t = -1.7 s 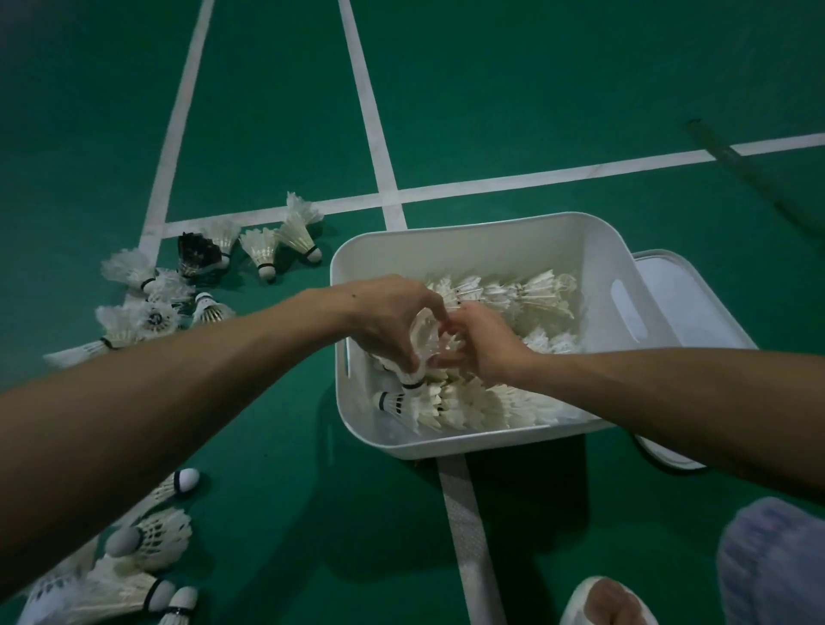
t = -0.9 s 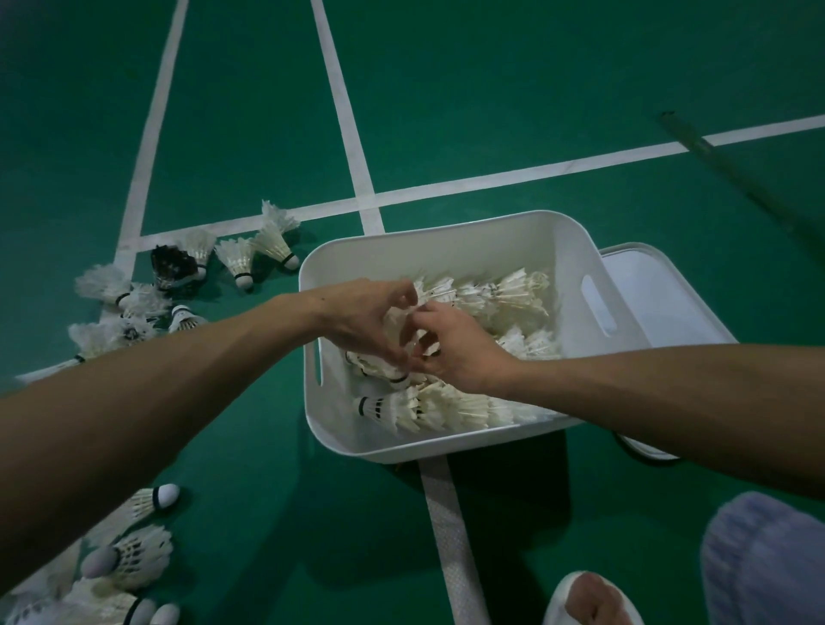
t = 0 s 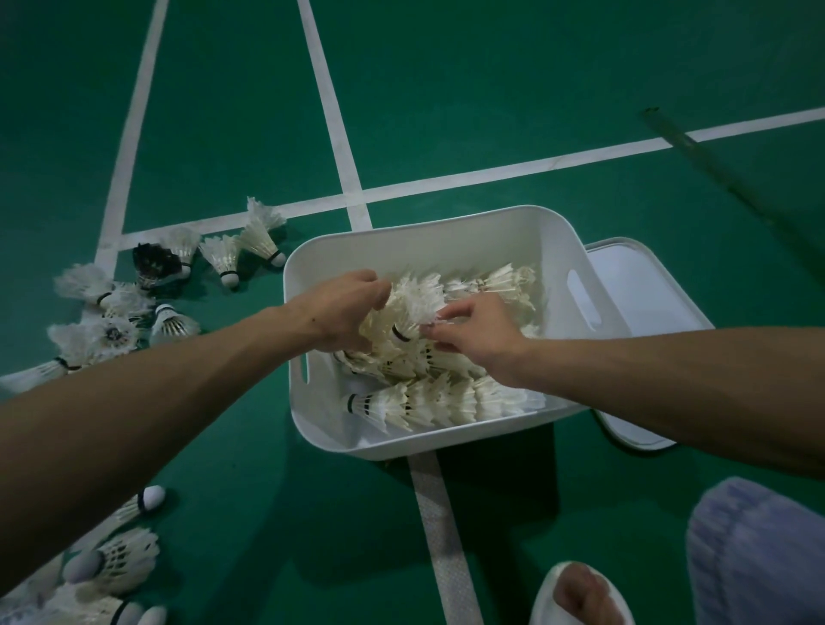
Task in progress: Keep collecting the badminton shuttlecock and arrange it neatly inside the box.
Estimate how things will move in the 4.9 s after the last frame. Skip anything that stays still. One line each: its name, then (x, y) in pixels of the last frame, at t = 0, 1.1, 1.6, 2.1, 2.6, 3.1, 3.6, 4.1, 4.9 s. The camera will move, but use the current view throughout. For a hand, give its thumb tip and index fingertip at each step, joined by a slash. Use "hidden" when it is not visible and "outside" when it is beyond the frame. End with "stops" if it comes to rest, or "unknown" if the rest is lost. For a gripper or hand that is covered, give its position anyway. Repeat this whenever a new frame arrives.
white shuttlecock with black band: (412, 316) (390, 320) (393, 323) (390, 332) (390, 332) (390, 332) (390, 332) (390, 332) hidden
white shuttlecock with blue band: hidden hidden hidden hidden (98, 468) (98, 468) (98, 468) (108, 467) (110, 375)
green-printed shuttlecock with grey cork: (119, 562) (119, 562) (119, 562) (119, 562) (119, 562) (119, 562) (119, 562) (122, 548) (97, 469)
white shuttlecock with black band: (126, 513) (126, 513) (126, 513) (126, 513) (126, 513) (126, 513) (126, 513) (127, 503) (101, 422)
left hand: (376, 344)/(385, 301) (377, 334)/(382, 302) (380, 338)/(375, 311) (376, 346)/(373, 306) (179, 351)/(161, 285) (74, 569)/(74, 463) (118, 568)/(132, 487) (123, 563)/(132, 523) (97, 485)/(109, 440)
right hand: (420, 330)/(428, 326) (394, 341)/(408, 340) (403, 348)/(410, 340) (407, 352)/(417, 321) (270, 337)/(265, 259) (88, 528)/(99, 443) (143, 492)/(139, 449) (145, 449)/(76, 437) (112, 387)/(135, 369)

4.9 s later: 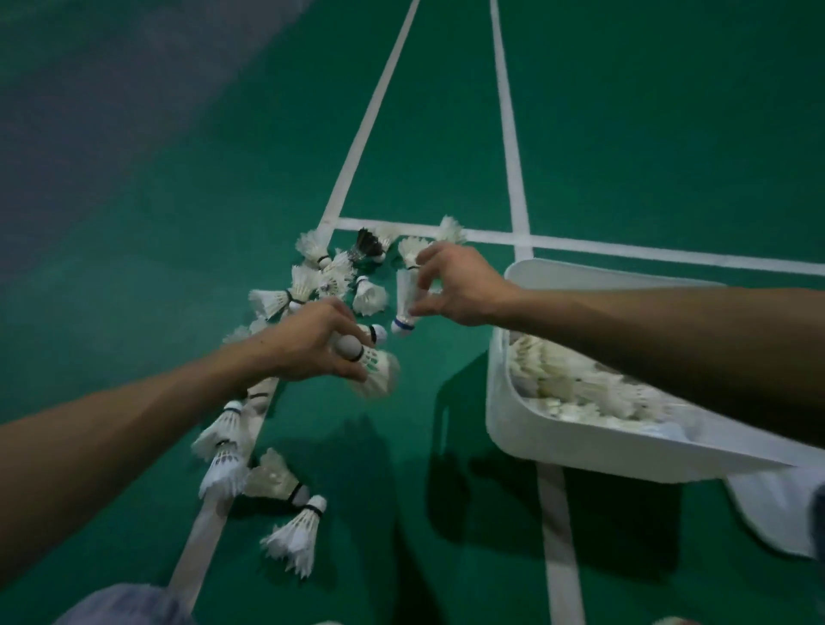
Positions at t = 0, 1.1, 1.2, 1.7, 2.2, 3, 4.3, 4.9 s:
white shuttlecock with blue band: (407, 303) (614, 344) (609, 342) (624, 343) (632, 346) (647, 351) stops
green-printed shuttlecock with grey cork: (367, 365) (579, 367) (580, 369) (632, 370) (636, 366) (650, 364) (644, 350) hidden
white shuttlecock with black band: (370, 335) hidden hidden hidden hidden (592, 374) (608, 383) (606, 386)
left hand: (367, 374)/(372, 349) (584, 370)/(575, 351) (586, 373)/(575, 356) (632, 378)/(617, 370) (641, 375)/(625, 371) (616, 381)/(616, 366) (644, 383)/(649, 368) (647, 376)/(646, 353)
right hand: (404, 311)/(418, 305) (595, 356)/(622, 365) (589, 351)/(616, 360) (610, 359)/(608, 363) (625, 398)/(626, 348) (639, 373)/(634, 341) (635, 369)/(637, 328) (644, 377)/(666, 345)

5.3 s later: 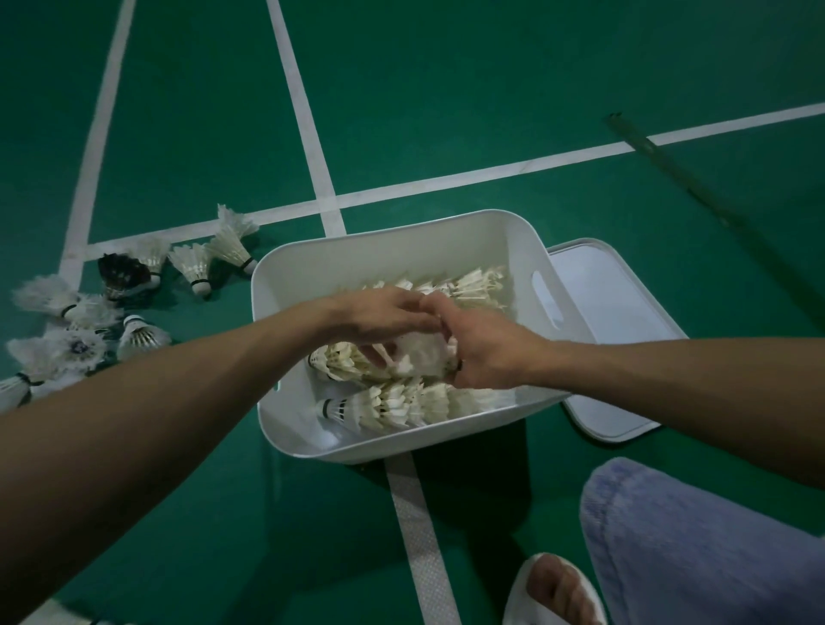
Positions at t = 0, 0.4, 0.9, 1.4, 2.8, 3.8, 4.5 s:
white shuttlecock with black band: (425, 354) (487, 293) (467, 309) (442, 319) (442, 330) hidden hidden
left hand: (442, 322)/(448, 321) (416, 343)/(434, 317) (409, 350)/(433, 316) (393, 348)/(429, 302) (368, 364)/(392, 283) (22, 602)/(13, 496) outside/(66, 573)
right hand: (442, 378)/(415, 307) (479, 296)/(485, 296) (465, 298)/(478, 303) (448, 310)/(448, 317) (447, 323)/(469, 319) (38, 563)/(51, 466) outside/(32, 618)

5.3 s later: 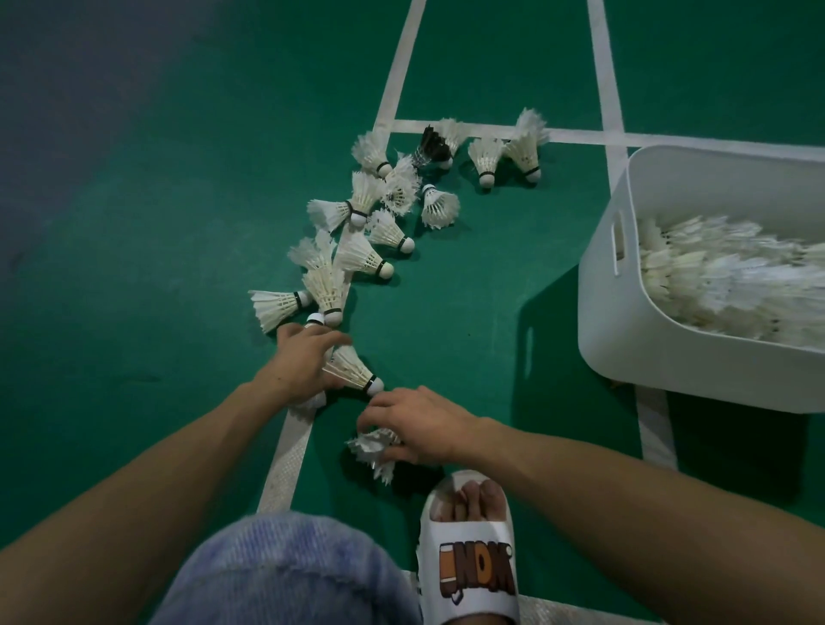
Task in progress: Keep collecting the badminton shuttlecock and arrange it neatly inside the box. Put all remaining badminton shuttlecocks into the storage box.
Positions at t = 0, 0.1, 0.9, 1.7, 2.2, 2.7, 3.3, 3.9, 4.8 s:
cream shuttlecock with black band: (351, 369) (350, 369) (379, 345) (786, 214) (803, 301) (789, 297) (789, 295) (788, 291) (790, 287)
frayed white shuttlecock: (375, 452) (373, 451) (436, 304) outside outside outside (793, 299) (797, 289) (779, 285)
white shuttlecock with dark stitching: (309, 402) (309, 400) (343, 371) (569, 328) (761, 292) (748, 290) stops
white shuttlecock with black band: (311, 325) (305, 327) (370, 301) hidden hidden hidden hidden hidden hidden
left hand: (348, 381)/(353, 336) (347, 382)/(352, 339) (369, 364)/(374, 317) (752, 219)/(783, 164) (777, 298)/(805, 259) (764, 297)/(790, 259) (763, 295)/(789, 254) (764, 295)/(782, 253) (767, 290)/(778, 251)
right hand: (373, 452)/(354, 419) (373, 451)/(340, 416) (460, 321)/(471, 316) outside outside outside outside/(824, 285) outside/(813, 287) (785, 309)/(793, 285)

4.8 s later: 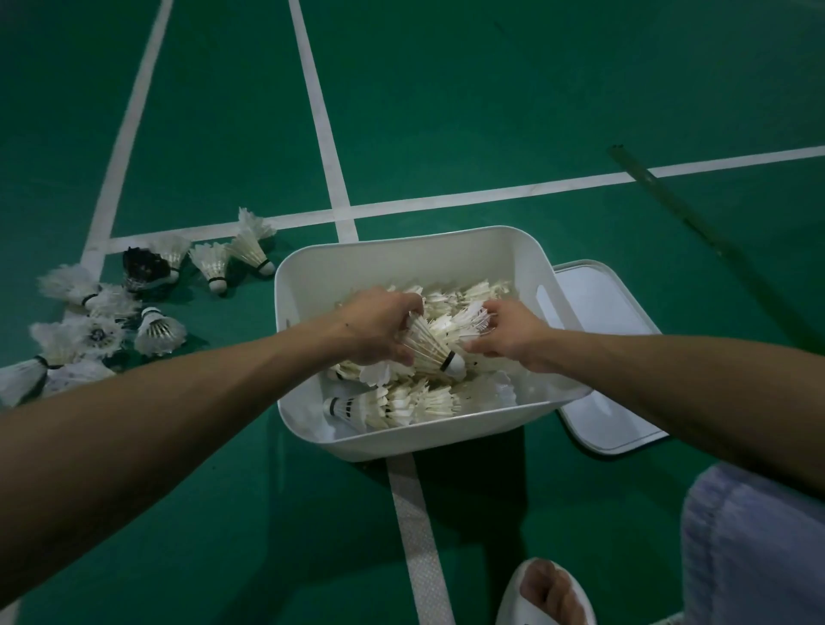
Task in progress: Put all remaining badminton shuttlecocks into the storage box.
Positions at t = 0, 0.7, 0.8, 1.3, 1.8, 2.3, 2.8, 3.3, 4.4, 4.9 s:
cream shuttlecock with black band: (434, 348) (406, 322) (401, 319) (378, 363) (343, 392) (347, 400) (351, 404) (342, 401) (350, 402) (350, 402)
white shuttlecock with dark stitching: (376, 372) hidden hidden hidden hidden hidden hidden hidden hidden (342, 330)
left hand: (417, 357)/(424, 316) (408, 345)/(403, 297) (398, 347)/(395, 285) (360, 311)/(356, 283) (355, 316)/(355, 295) (353, 321)/(355, 300) (354, 325)/(356, 305) (354, 330)/(356, 311) (341, 355)/(363, 318) (329, 367)/(368, 307)
right hand: (463, 352)/(470, 326) (401, 354)/(392, 290) (403, 353)/(383, 278) (373, 378)/(386, 372) (341, 408)/(376, 403) (366, 414)/(371, 414) (373, 409)/(351, 382) (352, 416)/(346, 390) (357, 370)/(363, 328) (342, 358)/(337, 289)

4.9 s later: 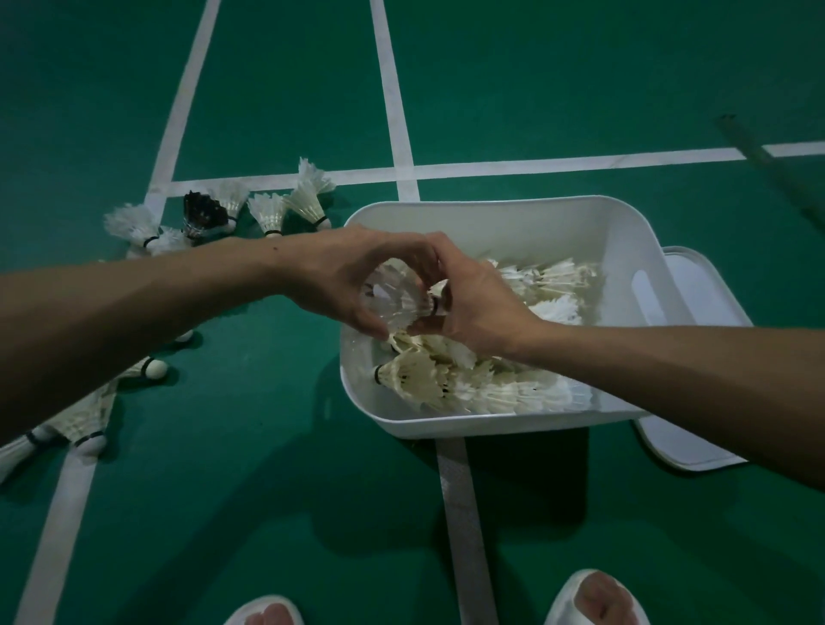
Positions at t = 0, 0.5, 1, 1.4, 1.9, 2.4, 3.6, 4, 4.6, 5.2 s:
white shuttlecock with dark stitching: (410, 299) (461, 319) (464, 356) (463, 345) (472, 308) (481, 308) (455, 367) (423, 379) (441, 374) (436, 381)
white shuttlecock with black band: (387, 291) (398, 278) (398, 283) (400, 287) (415, 318) (420, 324) (415, 324) (415, 320) (418, 319) (441, 309)
left hand: (394, 339)/(443, 276) (392, 308)/(409, 270) (392, 307)/(409, 274) (395, 310)/(410, 276) (398, 322)/(433, 324) (404, 326)/(435, 326) (397, 326)/(429, 326) (400, 328)/(433, 325) (408, 336)/(444, 315) (469, 324)/(459, 266)
right hand: (405, 330)/(407, 252) (457, 351)/(477, 314) (459, 381)/(466, 384) (455, 373)/(480, 363) (466, 339)/(475, 325) (476, 329)/(501, 342) (471, 381)/(458, 346) (438, 390)/(431, 359) (461, 362)/(464, 339) (431, 334)/(434, 267)

